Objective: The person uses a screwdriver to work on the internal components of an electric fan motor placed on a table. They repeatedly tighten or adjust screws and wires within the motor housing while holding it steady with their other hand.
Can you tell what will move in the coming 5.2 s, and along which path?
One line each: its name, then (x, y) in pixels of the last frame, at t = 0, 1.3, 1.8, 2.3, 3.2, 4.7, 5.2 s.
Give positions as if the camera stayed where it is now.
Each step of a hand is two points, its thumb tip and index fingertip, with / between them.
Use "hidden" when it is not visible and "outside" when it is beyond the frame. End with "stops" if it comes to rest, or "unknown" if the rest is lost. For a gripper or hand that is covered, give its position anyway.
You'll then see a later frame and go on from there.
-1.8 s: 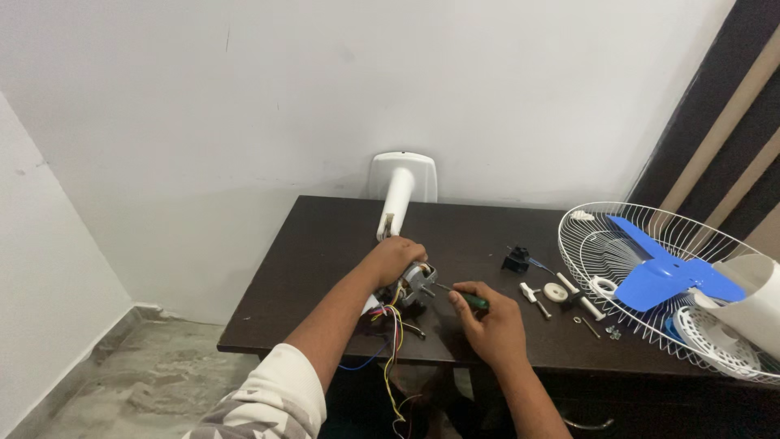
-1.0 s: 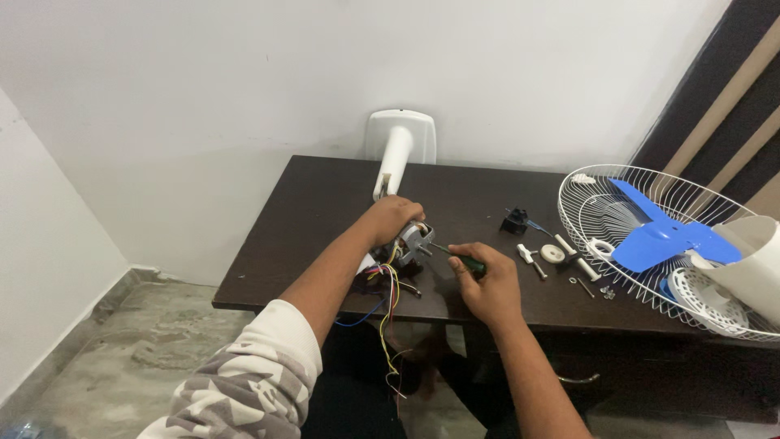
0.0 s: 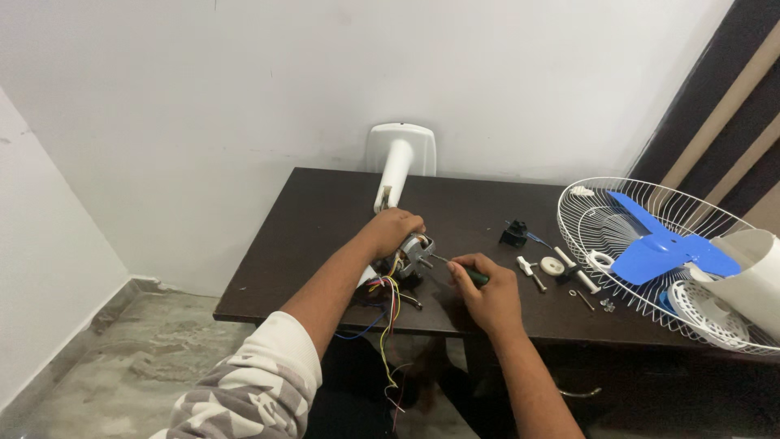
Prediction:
right hand: (450, 264)/(451, 264) (447, 265)/(450, 265) (461, 259)/(466, 272) (448, 268)/(456, 265) (452, 261)/(459, 273) stops

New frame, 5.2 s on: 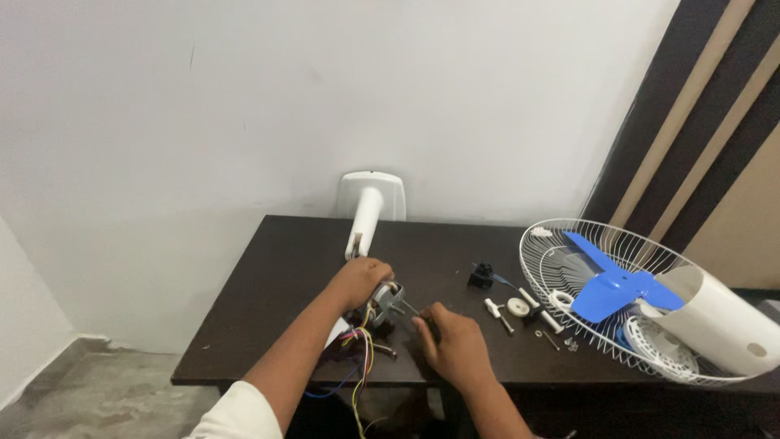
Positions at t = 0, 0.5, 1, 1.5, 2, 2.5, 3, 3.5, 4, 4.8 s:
right hand: (414, 321)/(426, 320) (419, 321)/(423, 319) (418, 319)/(423, 316) (422, 311)/(430, 319) (423, 318)/(429, 318) (430, 314)/(433, 314) (433, 307)/(438, 305) (430, 312)/(429, 312) (430, 313)/(431, 321) (425, 315)/(426, 316)

